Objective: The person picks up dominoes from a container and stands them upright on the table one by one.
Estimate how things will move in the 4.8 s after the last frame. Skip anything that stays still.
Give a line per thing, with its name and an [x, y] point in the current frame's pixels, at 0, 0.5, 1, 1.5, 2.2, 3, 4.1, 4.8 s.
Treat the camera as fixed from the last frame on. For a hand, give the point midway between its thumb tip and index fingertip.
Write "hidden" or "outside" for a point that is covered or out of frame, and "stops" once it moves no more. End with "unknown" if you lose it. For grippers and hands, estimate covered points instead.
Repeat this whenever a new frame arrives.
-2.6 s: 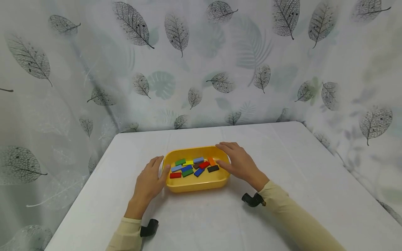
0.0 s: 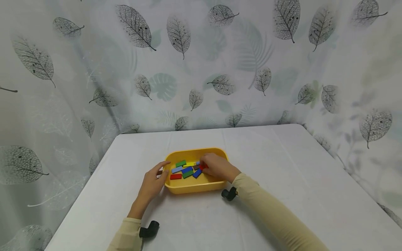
red domino: [203, 166] [203, 166] [203, 166] [203, 165] [207, 159] [215, 153] [228, 145] [234, 148]
right hand: [203, 171] [204, 170] [203, 169] [203, 167] [207, 162] [214, 156] [228, 148] [234, 149]

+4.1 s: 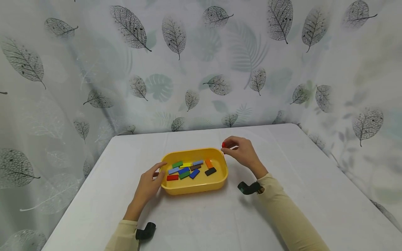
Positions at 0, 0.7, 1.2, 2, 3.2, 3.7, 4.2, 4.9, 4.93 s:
red domino: [224, 145] [230, 148] [230, 151] [230, 156] stops
right hand: [224, 148] [230, 149] [231, 153] [231, 156] [231, 152] [216, 152] [201, 161] [194, 172] [194, 173]

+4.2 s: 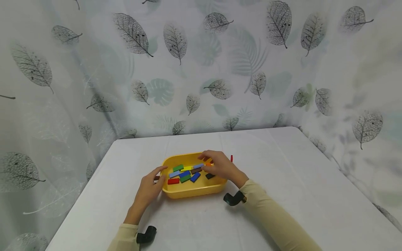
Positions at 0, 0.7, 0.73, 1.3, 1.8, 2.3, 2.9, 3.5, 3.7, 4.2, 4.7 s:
blue domino: [195, 177] [195, 177] [195, 177] [195, 179] [196, 178] [197, 177] [197, 175] [197, 169] [198, 167] [204, 159] [209, 153]
right hand: [202, 164] [195, 175] [195, 176] [195, 181] [196, 182] [196, 181] [195, 178] [196, 173] [197, 171] [203, 163] [209, 157]

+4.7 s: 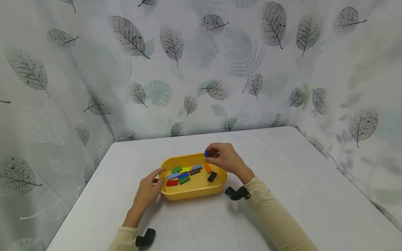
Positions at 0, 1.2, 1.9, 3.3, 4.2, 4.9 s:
blue domino: [207, 154] [225, 145] [234, 148] [235, 159] stops
right hand: [207, 158] [226, 148] [234, 150] [235, 160] [236, 153] [218, 151]

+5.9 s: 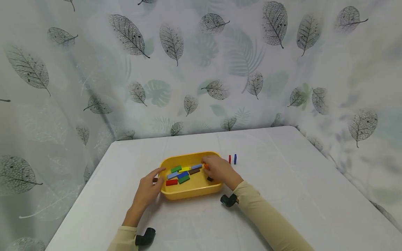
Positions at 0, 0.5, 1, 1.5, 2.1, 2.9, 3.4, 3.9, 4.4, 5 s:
orange domino: [207, 167] [206, 169] [206, 172] [207, 172] [206, 169] [207, 161] [214, 155] [221, 150] [231, 148] [238, 148]
right hand: [204, 168] [209, 174] [206, 172] [207, 173] [204, 172] [207, 164] [214, 157] [222, 153] [231, 150] [238, 150]

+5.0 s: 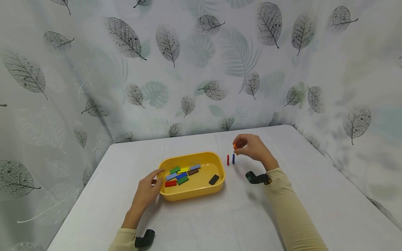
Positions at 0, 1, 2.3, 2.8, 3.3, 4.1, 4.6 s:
orange domino: [235, 147] [240, 148] [239, 156] [239, 158] [239, 159] [239, 159] hidden
right hand: [236, 149] [241, 149] [240, 156] [240, 158] [241, 153] [226, 149] [210, 162]

